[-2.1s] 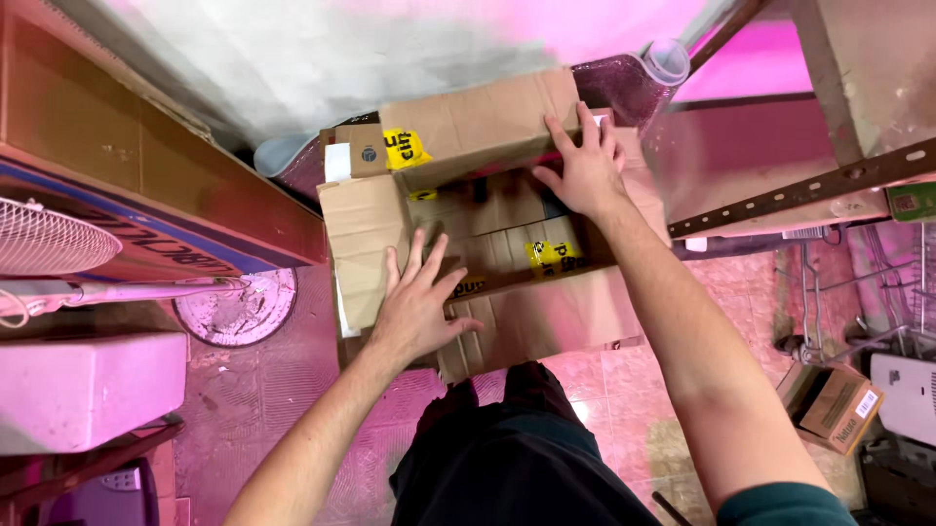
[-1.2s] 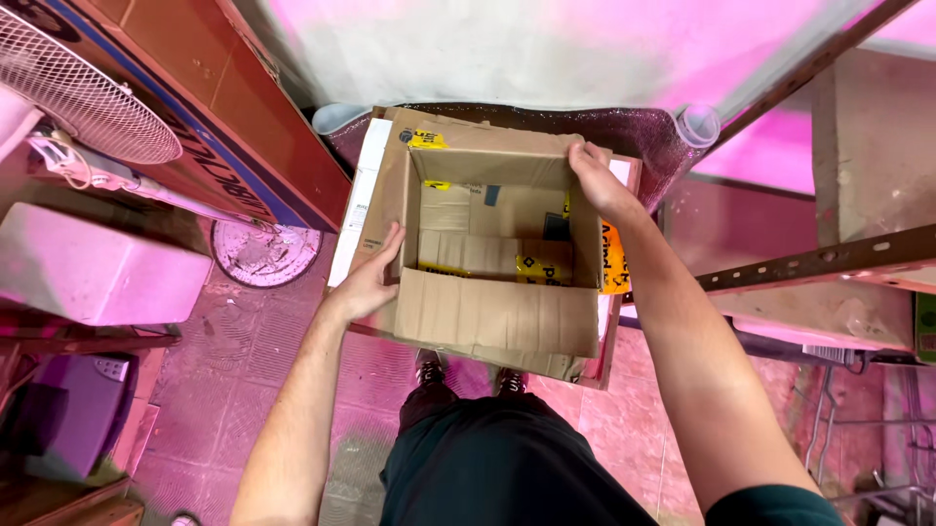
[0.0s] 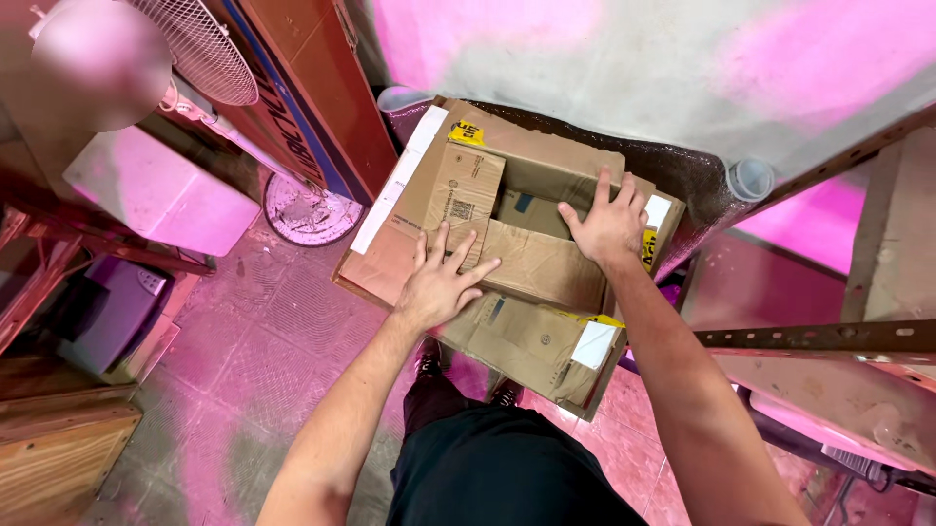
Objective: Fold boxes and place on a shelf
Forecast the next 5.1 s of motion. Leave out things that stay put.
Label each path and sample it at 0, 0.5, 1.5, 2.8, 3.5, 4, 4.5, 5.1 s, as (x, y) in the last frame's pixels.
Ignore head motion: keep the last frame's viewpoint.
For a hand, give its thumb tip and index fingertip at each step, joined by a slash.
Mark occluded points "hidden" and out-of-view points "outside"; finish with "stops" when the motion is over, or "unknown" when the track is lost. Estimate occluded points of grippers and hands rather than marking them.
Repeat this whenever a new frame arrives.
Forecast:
cardboard box with yellow tape: (534, 226) (546, 212) (545, 231) (517, 218) (517, 221) (544, 206) (536, 210) (574, 194)
left hand: (484, 291)/(498, 257) (495, 288)/(490, 243) (660, 309)/(706, 307) (535, 215)/(548, 204) (474, 206)/(445, 165) (450, 156)/(442, 146) (493, 174)/(471, 151) (461, 205)/(459, 194)
right hand: (562, 202)/(607, 168) (636, 136)/(657, 120) (510, 284)/(550, 245) (500, 284)/(546, 230) (571, 246)/(624, 223) (659, 248)/(663, 241) (613, 232)/(637, 226) (659, 268)/(679, 260)

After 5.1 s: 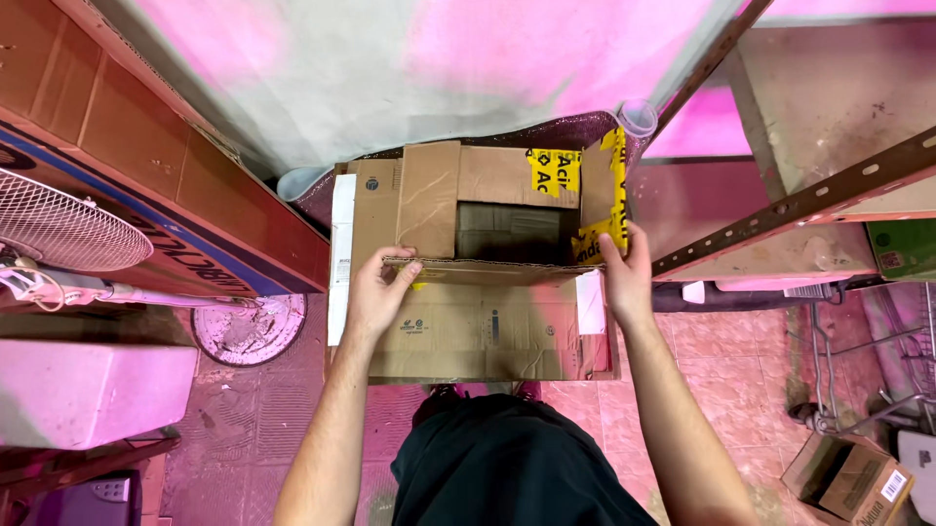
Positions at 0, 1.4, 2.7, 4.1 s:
cardboard box with yellow tape: (512, 209) (489, 209) (500, 217) (500, 223)
left hand: (421, 266)/(413, 257) (427, 276)/(400, 227) (430, 275)/(388, 238) (452, 306)/(464, 282)
right hand: (612, 236)/(622, 220) (550, 147)/(543, 139) (465, 193)/(468, 178) (481, 128)/(509, 111)

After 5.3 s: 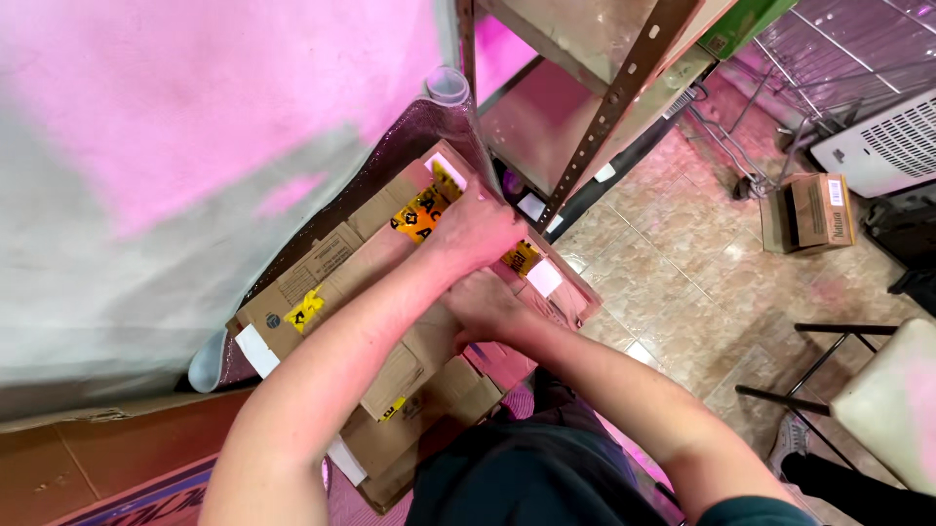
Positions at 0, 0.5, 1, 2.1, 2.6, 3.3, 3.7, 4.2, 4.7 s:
cardboard box with yellow tape: (409, 292) (417, 302) (396, 300) (528, 304) (928, 242) outside outside outside outside
left hand: (505, 232)/(512, 230) (473, 258)/(493, 255) (419, 285)/(425, 264) (451, 342)/(402, 331) (722, 261)/(654, 236) outside outside outside outside
right hand: (453, 354)/(443, 299) (466, 335)/(451, 310) (448, 341)/(435, 275) (624, 298)/(643, 235) outside outside outside outside outside

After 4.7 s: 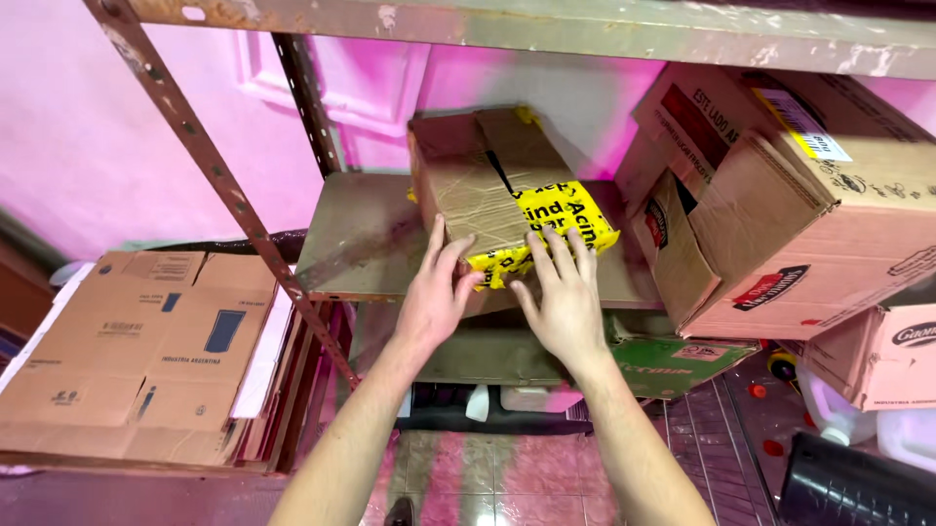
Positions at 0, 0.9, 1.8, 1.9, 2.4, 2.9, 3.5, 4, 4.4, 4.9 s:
cardboard box with yellow tape: (505, 197) (528, 180) stops
brown cardboard box with blue print: (146, 351) (146, 351) (146, 351) (146, 351) (167, 335) (170, 331) (158, 325) (123, 325) (147, 319) (164, 308)
left hand: (481, 271)/(473, 232) (290, 435)/(287, 423) (75, 465)/(73, 457) (84, 442)/(85, 434) (124, 433)/(121, 401) (114, 421)/(137, 397) (129, 373)/(141, 337) (81, 361)/(107, 325) (92, 296)/(97, 293) (180, 268)/(181, 253)
right hand: (512, 284)/(528, 232) (320, 390)/(319, 376) (147, 423)/(147, 415) (155, 415)/(156, 405) (172, 435)/(182, 381) (202, 375)/(207, 363) (192, 400)/(199, 338) (134, 362)/(148, 295) (174, 369)/(174, 329) (93, 366)/(116, 365)

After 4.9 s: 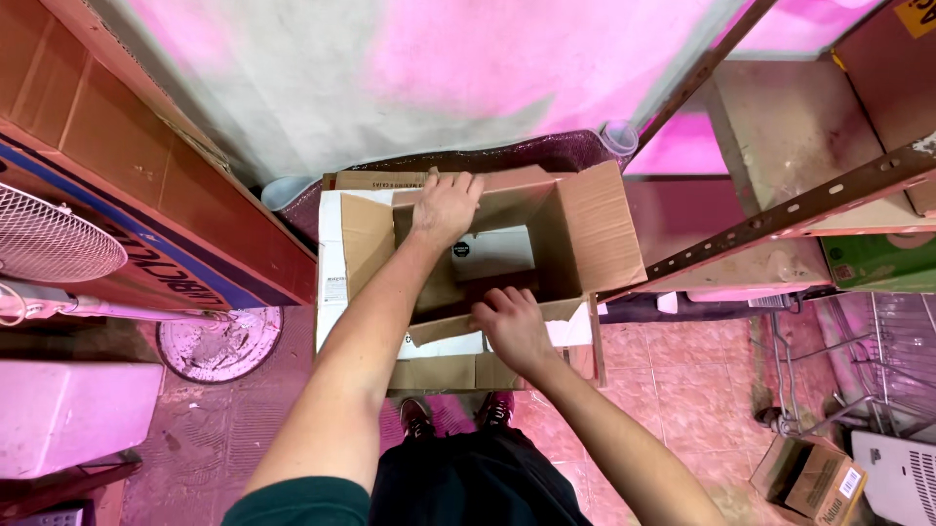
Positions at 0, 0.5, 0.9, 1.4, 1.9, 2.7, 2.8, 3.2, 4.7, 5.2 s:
brown cardboard box with blue print: (490, 251) (477, 252) (478, 253) (477, 267) (479, 248) (468, 248) (473, 251) (476, 247) (474, 261) (473, 257)
left hand: (479, 202)/(474, 183) (457, 312)/(431, 261) (435, 313)/(412, 285) (392, 331)/(392, 262) (410, 296)/(375, 277) (392, 296)/(371, 268) (422, 301)/(445, 281) (456, 319)/(470, 297) (586, 285)/(601, 277) (557, 256)/(551, 259)
right hand: (463, 323)/(480, 319) (504, 214)/(511, 169) (518, 183)/(524, 181) (522, 177)/(517, 174) (520, 178)/(517, 173) (503, 203)/(525, 180) (502, 204)/(525, 181) (500, 206)/(525, 179) (487, 337)/(501, 266) (487, 335)/(510, 274)

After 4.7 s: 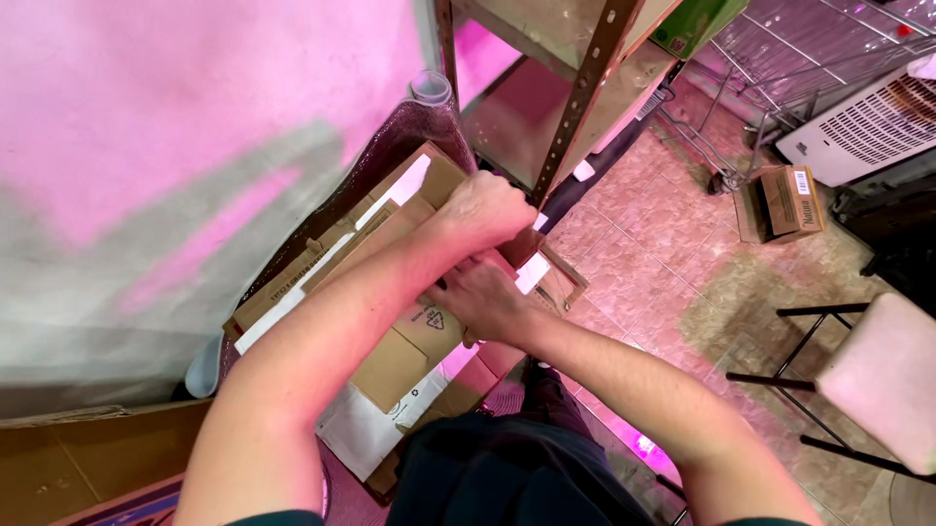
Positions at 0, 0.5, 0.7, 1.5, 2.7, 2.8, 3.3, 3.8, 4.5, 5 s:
brown cardboard box with blue print: (409, 300) (405, 300) (403, 296) (408, 294) (510, 291) (567, 283) (925, 137) outside outside outside
left hand: (510, 237)/(515, 221) (467, 242)/(465, 249) (447, 242)/(462, 254) (356, 303)/(372, 254) (448, 310)/(410, 283) (504, 303)/(458, 266) (845, 245)/(748, 174) (893, 60)/outside outside outside
right hand: (473, 349)/(433, 287) (471, 344)/(445, 289) (452, 336)/(441, 283) (460, 339)/(467, 293) (588, 267)/(604, 226) (651, 269)/(667, 230) outside outside outside outside

